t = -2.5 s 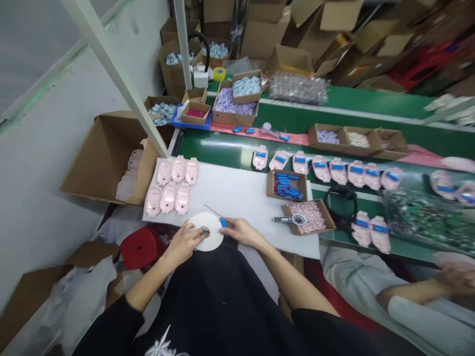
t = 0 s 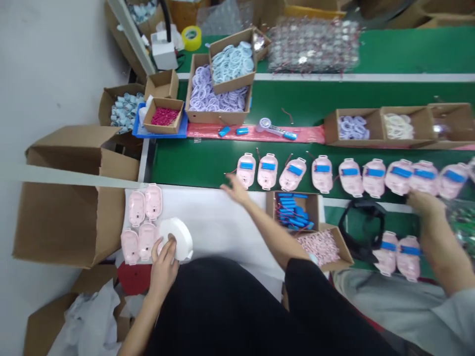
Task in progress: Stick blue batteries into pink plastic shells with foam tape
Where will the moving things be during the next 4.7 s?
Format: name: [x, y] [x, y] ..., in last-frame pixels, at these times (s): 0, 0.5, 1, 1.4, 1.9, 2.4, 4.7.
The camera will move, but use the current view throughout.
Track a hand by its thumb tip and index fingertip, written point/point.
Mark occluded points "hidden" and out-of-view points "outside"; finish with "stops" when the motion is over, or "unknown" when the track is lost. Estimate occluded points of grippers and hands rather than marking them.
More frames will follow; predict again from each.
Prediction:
white foam tape roll: [175, 240] [206, 218] [206, 247] [183, 268] [153, 285] [138, 285] [188, 222]
blue battery: hidden hidden hidden [212, 255] [165, 274] [170, 231] [241, 171]
left hand: [171, 254]/[176, 238] [206, 234]/[208, 218] [201, 266]/[208, 251] [166, 286]/[187, 271] [140, 299]/[157, 288] [128, 304]/[142, 287] [181, 233]/[188, 221]
right hand: [225, 189]/[225, 179] [270, 228]/[264, 220] [295, 211]/[295, 206] [202, 265]/[203, 244] [161, 286]/[163, 268] [165, 237]/[171, 230] unknown

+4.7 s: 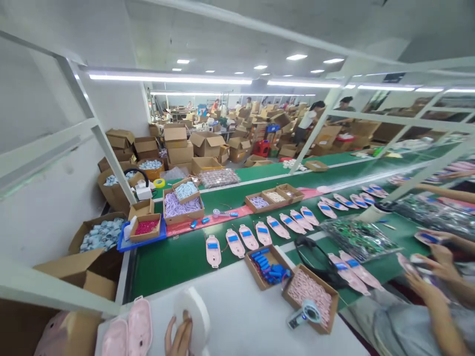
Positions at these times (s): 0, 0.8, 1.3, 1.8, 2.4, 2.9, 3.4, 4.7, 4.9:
white foam tape roll: [193, 318] outside outside outside outside outside outside [226, 301] [198, 315]
pink plastic shell: outside outside outside outside outside outside [195, 335] [221, 257] [221, 257]
blue battery: hidden hidden [257, 351] outside outside outside [192, 321] [220, 253] [220, 253]
left hand: [188, 345]/[193, 314] outside outside outside outside outside outside [231, 328]/[226, 300] [219, 339]/[203, 314]

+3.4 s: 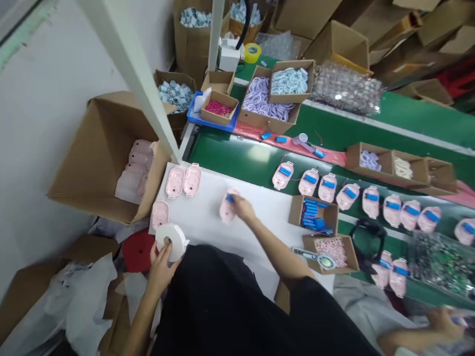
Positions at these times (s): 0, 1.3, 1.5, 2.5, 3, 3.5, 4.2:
white foam tape roll: [171, 241] [287, 212] [260, 205] [253, 255] [253, 257] [258, 259] [186, 234]
pink plastic shell: [229, 206] [281, 176] stops
blue battery: [230, 199] [283, 172] stops
blue battery: hidden hidden hidden [330, 229] [328, 259] [312, 266] [212, 197]
left hand: [175, 257]/[171, 244] [279, 227]/[290, 212] [266, 226]/[265, 207] [245, 274]/[258, 260] [242, 277]/[259, 262] [245, 277]/[264, 264] [184, 251]/[194, 239]
right hand: [231, 202]/[228, 196] [287, 264]/[291, 274] [296, 255]/[289, 251] [338, 229]/[325, 216] [321, 254]/[301, 228] [295, 269]/[281, 243] [213, 194]/[216, 189]

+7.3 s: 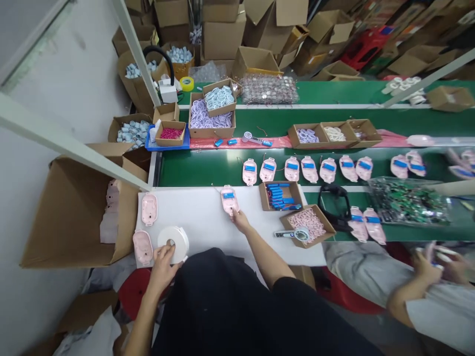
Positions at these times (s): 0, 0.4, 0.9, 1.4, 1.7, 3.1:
white foam tape roll: [173, 244] [194, 238] [211, 203] [228, 232] [240, 252] [149, 282]
pink plastic shell: [229, 201] [246, 166] stops
blue battery: [228, 196] [246, 162] stops
blue battery: hidden hidden hidden hidden [290, 202] [146, 211]
left hand: [178, 260]/[176, 248] [202, 251]/[195, 240] [216, 222]/[215, 207] unknown
right hand: [232, 207]/[232, 212] [230, 198]/[226, 198] [248, 237]/[246, 230] [290, 201]/[285, 200] [280, 208]/[277, 200] [150, 213]/[152, 208]

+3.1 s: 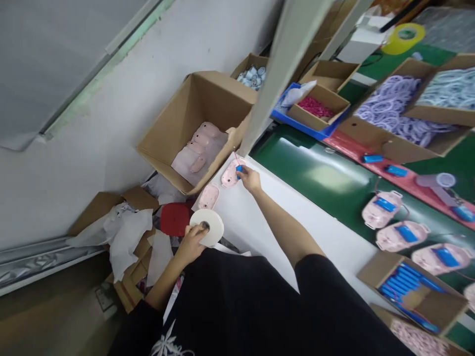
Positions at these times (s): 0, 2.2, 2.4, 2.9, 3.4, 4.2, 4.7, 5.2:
white foam tape roll: [206, 226] outside outside [456, 344] [387, 319] [362, 343] [263, 273] [182, 230]
blue battery: [240, 169] [392, 204] stops
blue battery: hidden hidden hidden hidden hidden [395, 340] [284, 259] [236, 190]
left hand: [204, 241]/[210, 229] [385, 283]/[365, 251] [376, 298]/[359, 269] unknown
right hand: [236, 172]/[238, 168] [441, 306]/[427, 295] [474, 323]/[470, 321] unknown

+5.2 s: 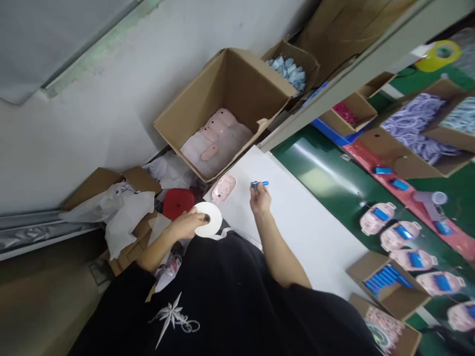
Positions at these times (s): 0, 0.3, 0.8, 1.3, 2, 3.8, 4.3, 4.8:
white foam tape roll: [206, 219] [183, 206] [189, 208] [204, 196] [261, 238] [337, 268] stops
pink plastic shell: [223, 189] [223, 189] [221, 192] [270, 211] [380, 211] [370, 223] stops
blue battery: [260, 184] [229, 185] [228, 187] [271, 208] [367, 205] [375, 219] stops
left hand: [195, 231]/[209, 225] [182, 222]/[185, 208] [188, 223]/[191, 209] [207, 208]/[208, 196] [275, 258]/[271, 242] [213, 269]/[208, 266] [217, 145]/[216, 145] unknown
right hand: [254, 184]/[256, 185] [227, 190]/[228, 184] [225, 186]/[229, 186] [273, 210]/[273, 202] [356, 217]/[349, 211] unknown

